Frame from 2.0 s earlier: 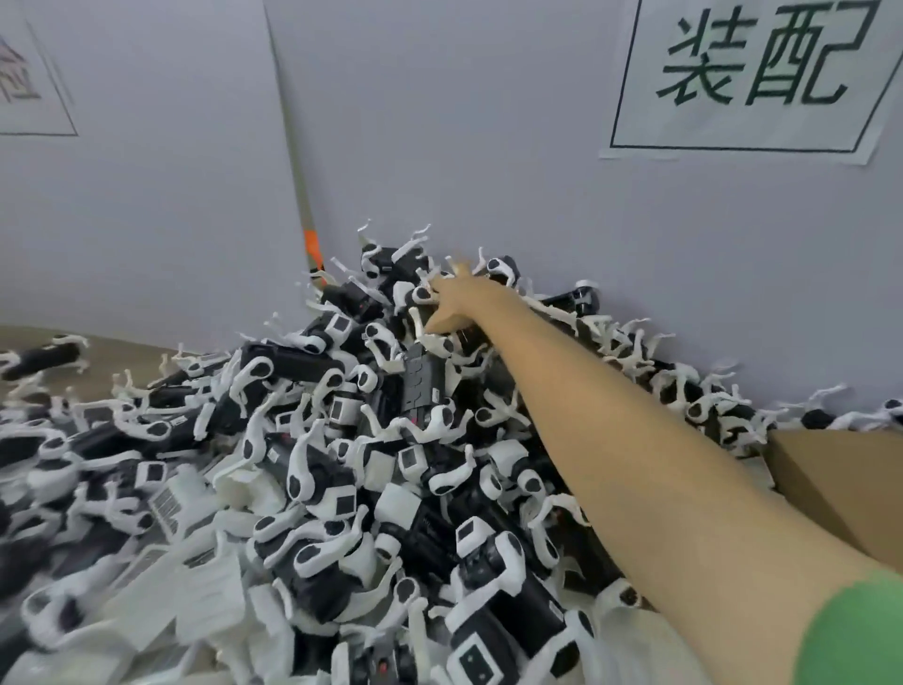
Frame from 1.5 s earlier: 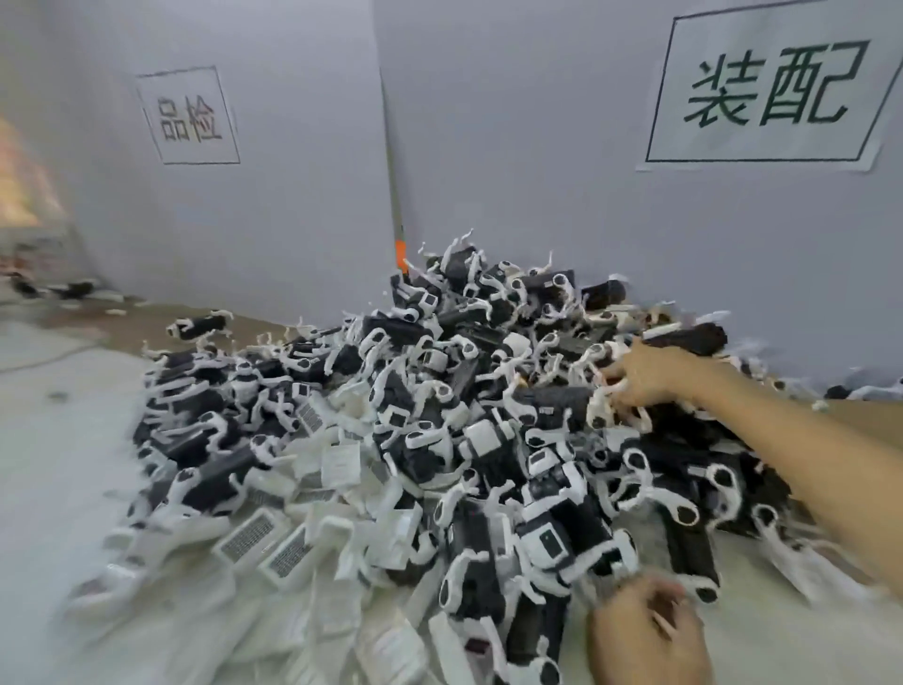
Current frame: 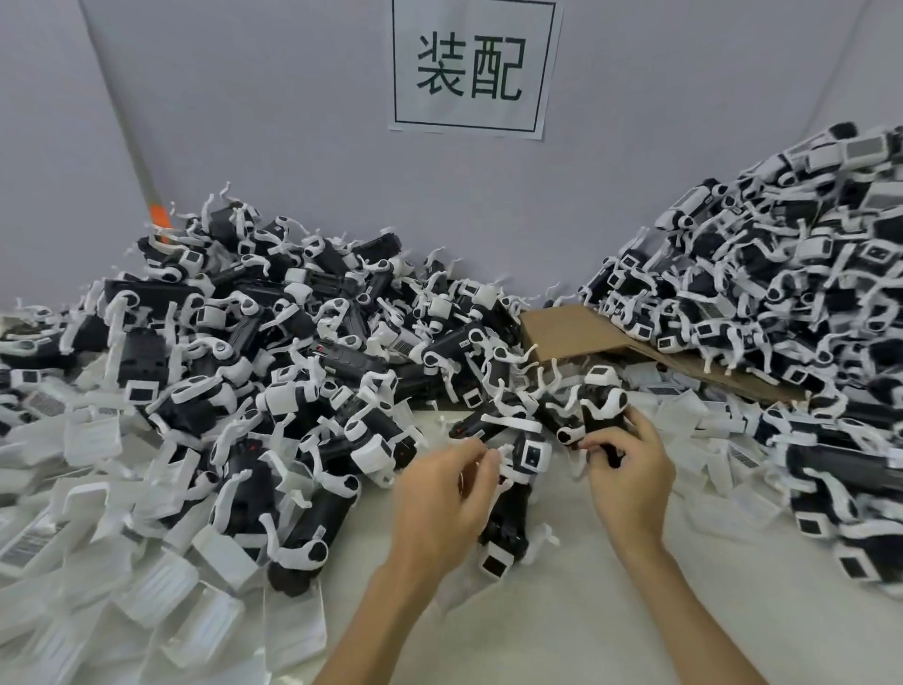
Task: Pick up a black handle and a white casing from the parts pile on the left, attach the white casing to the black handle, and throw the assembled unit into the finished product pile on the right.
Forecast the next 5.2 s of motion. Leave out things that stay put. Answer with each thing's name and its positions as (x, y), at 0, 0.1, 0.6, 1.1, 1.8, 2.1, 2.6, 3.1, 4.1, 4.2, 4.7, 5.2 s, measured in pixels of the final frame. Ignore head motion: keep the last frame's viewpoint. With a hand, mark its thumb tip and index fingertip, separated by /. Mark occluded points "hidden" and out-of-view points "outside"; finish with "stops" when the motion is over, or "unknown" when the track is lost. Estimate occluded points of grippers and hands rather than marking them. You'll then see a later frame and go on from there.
black handle with white arms: (604, 417) (616, 411) (579, 451) (569, 433) (498, 446) (452, 425) (418, 422) (439, 406) (504, 441) (504, 441) (508, 443) (494, 445)
white casing with barcode: (463, 586) (463, 586) (463, 586) (463, 586) (463, 586) (463, 586) (488, 524) (514, 459) (517, 430) (517, 430) (522, 437) (499, 447)
black handle with white arms: (512, 501) (518, 488) (491, 442) (490, 456) stops
left hand: (495, 446)/(487, 489) (533, 474)/(514, 509) (459, 461)/(459, 424) (538, 492)/(544, 465) (509, 449)/(499, 494) (445, 405)/(474, 422) (397, 403)/(453, 407) (430, 407)/(460, 416) (502, 445)/(509, 433) (500, 442)/(509, 432) (501, 440)/(518, 438) (520, 446)/(524, 430)
right hand: (596, 452)/(579, 444) (605, 446)/(602, 443) (605, 432)/(603, 411) (582, 435)/(587, 412) (517, 451)/(497, 415) (494, 467)/(482, 417) (454, 579)/(433, 523) (528, 483)/(510, 427) (538, 435)/(522, 414) (531, 437)/(521, 415) (537, 428)/(525, 421) (508, 454)/(507, 427)

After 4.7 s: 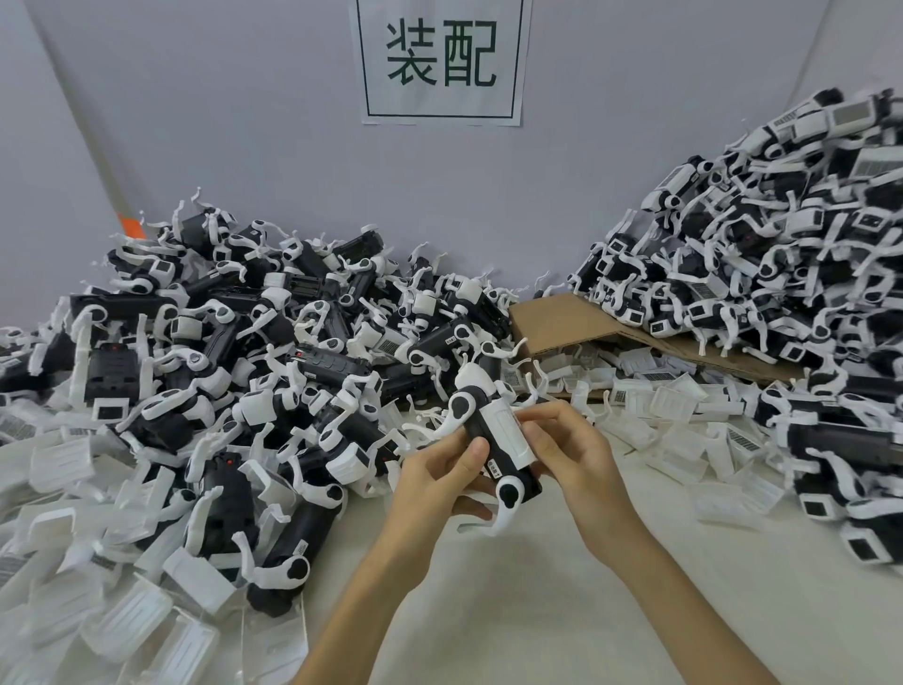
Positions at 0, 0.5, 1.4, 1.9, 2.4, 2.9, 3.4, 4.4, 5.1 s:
black handle with white arms: (494, 441) (479, 444) (494, 474) (710, 271) outside hidden hidden hidden hidden
white casing with barcode: (508, 434) (483, 446) (493, 475) (718, 264) outside hidden hidden hidden hidden
black handle with white arms: (476, 456) (476, 456) (476, 456) (476, 456) (476, 456) (477, 463) (487, 454) (533, 442) (450, 433)
left hand: (486, 438)/(505, 435) (505, 444)/(511, 426) (534, 503)/(523, 466) (407, 404)/(442, 437) (467, 438)/(473, 435) (471, 468)/(484, 438) (464, 455)/(479, 427) (527, 473)/(506, 446) (477, 439)/(473, 421)
right hand: (524, 423)/(511, 417) (493, 452)/(492, 424) (523, 412)/(514, 394) unknown

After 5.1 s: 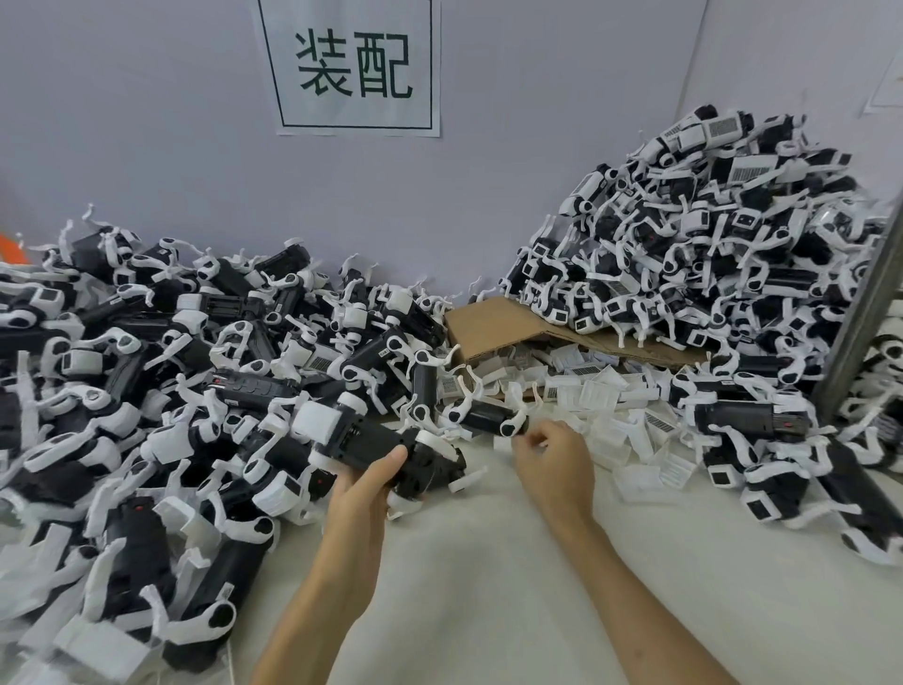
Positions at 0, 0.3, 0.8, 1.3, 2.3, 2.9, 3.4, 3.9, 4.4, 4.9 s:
black handle with white arms: (378, 449) (374, 444) (377, 442) (393, 451) (398, 448) (398, 458) (408, 428) (426, 438) (411, 434) (445, 417)
white casing with barcode: hidden (486, 424) (457, 413) (422, 449) (406, 452) (406, 464) (424, 438) (436, 454) (415, 448) (449, 418)
left hand: (407, 452)/(406, 433) (400, 442)/(398, 425) (353, 418)/(404, 433) (400, 430)/(397, 409) (423, 448)/(432, 435) (418, 453)/(431, 449) (404, 446)/(422, 436) (421, 457)/(434, 429) (394, 440)/(423, 451) (391, 434)/(408, 429)
right hand: (520, 440)/(519, 449) (499, 412)/(485, 407) (471, 418)/(456, 398) (431, 439)/(418, 424) (416, 451)/(406, 429) (414, 453)/(399, 469) (412, 450)/(423, 417) (420, 433)/(423, 424) (401, 462)/(417, 418) (451, 413)/(454, 390)

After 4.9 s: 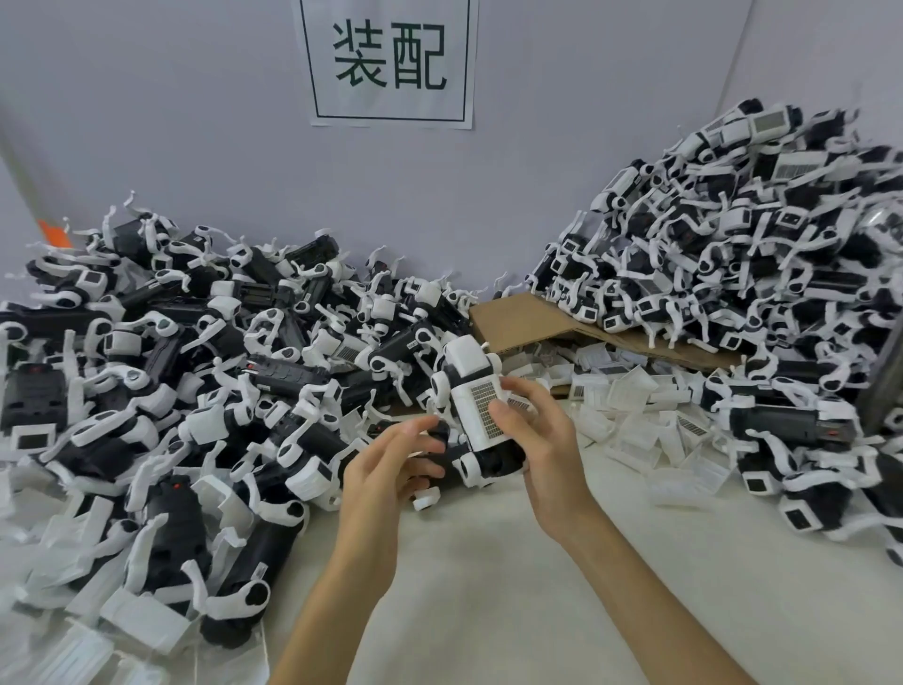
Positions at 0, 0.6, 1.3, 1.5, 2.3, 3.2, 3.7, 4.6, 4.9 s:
black handle with white arms: (480, 410) (563, 327) hidden hidden hidden hidden hidden hidden hidden
white casing with barcode: (483, 411) (554, 310) hidden hidden hidden hidden hidden hidden hidden
black handle with white arms: (515, 416) (515, 416) (515, 416) (515, 416) (542, 415) (429, 436) (467, 437) (463, 439) (449, 435)
white casing with barcode: hidden hidden hidden hidden hidden hidden (551, 442) (511, 454) (509, 451)
left hand: (425, 424)/(441, 420) (420, 464)/(434, 458) (446, 482)/(455, 470) (450, 480)/(457, 466) (443, 476)/(456, 462) (417, 413)/(438, 414) (439, 421)/(473, 423) (457, 445)/(473, 433) (443, 437)/(460, 432)
right hand: (486, 406)/(487, 383) (569, 316)/(542, 316) (491, 433)/(499, 403) (495, 465)/(493, 447) (595, 417)/(577, 429) (570, 451)/(574, 422) (559, 415)/(549, 404) (528, 462)/(502, 443) (500, 460)/(488, 445)

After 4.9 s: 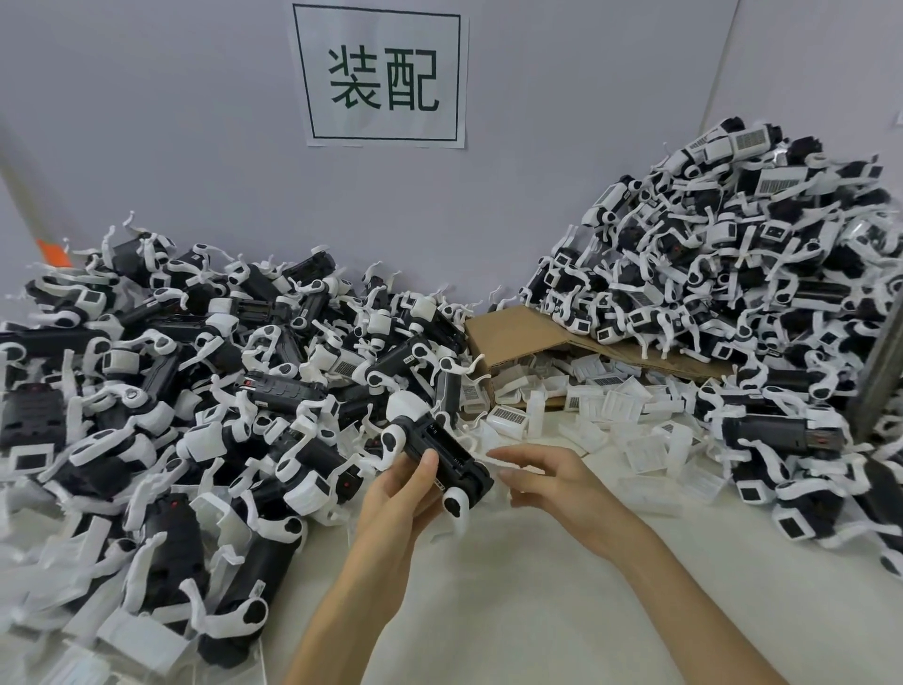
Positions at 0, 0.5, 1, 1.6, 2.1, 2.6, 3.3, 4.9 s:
black handle with white arms: (442, 452) (441, 454) (439, 453) (440, 455) (441, 456) (432, 462) (452, 469) (486, 484)
white casing with barcode: (505, 463) (483, 437) (476, 443) (453, 446) (446, 455) (440, 469) (463, 479) (491, 485)
left hand: (439, 451)/(457, 446) (448, 452)/(447, 463) (444, 453)/(438, 448) (447, 452)/(441, 446) (474, 466)/(466, 451) (466, 485)/(465, 461) (461, 467)/(480, 460) (499, 513)/(499, 480)
right hand: (497, 472)/(484, 458) (486, 447)/(477, 425) (477, 462)/(472, 439) (476, 453)/(461, 444) (462, 477)/(457, 461) (456, 479)/(446, 438) (454, 484)/(443, 451) (509, 434)/(485, 418)

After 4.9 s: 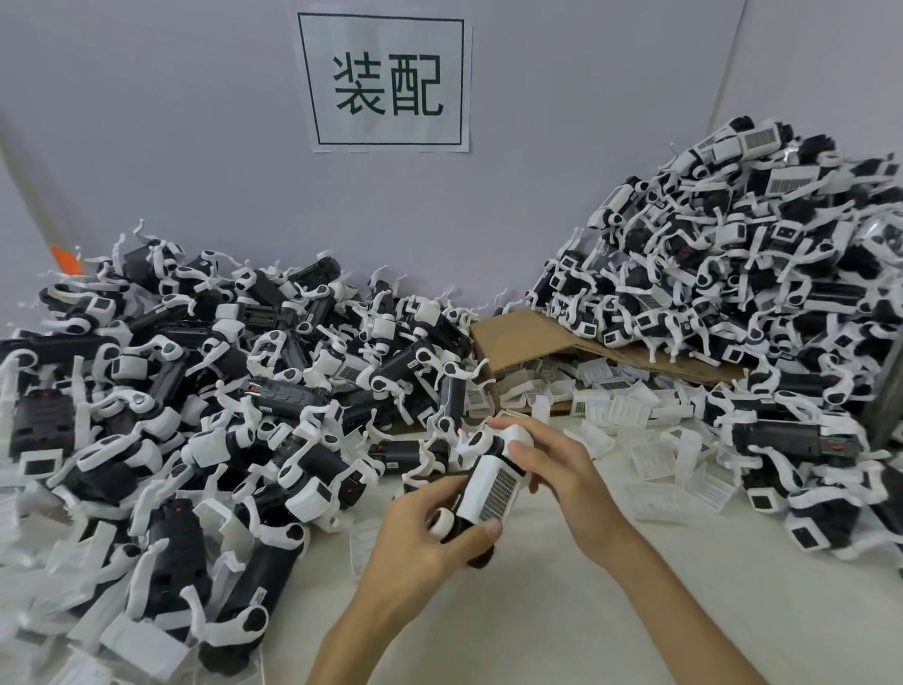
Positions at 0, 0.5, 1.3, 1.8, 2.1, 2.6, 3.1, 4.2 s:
white casing with barcode: (492, 493) (503, 473) hidden hidden hidden hidden hidden hidden
black handle with white arms: hidden hidden (457, 490) (474, 509) (481, 467) (430, 474) (424, 478) (457, 467)
white casing with barcode: (656, 503) (656, 503) (656, 503) (656, 503) (656, 503) (656, 503) hidden (475, 470)
left hand: (500, 521)/(501, 487) (353, 445)/(398, 475) (390, 454)/(430, 476) (399, 467)/(432, 480) (401, 469)/(423, 487) (429, 454)/(457, 463) (416, 457)/(447, 469) (476, 476)/(477, 447)
right hand: (511, 441)/(487, 424) (521, 425)/(498, 434) (449, 467)/(443, 415) (503, 454)/(502, 489) (524, 436)/(510, 469) (487, 470)/(488, 488) (522, 495)/(521, 475) (486, 457)/(485, 437)

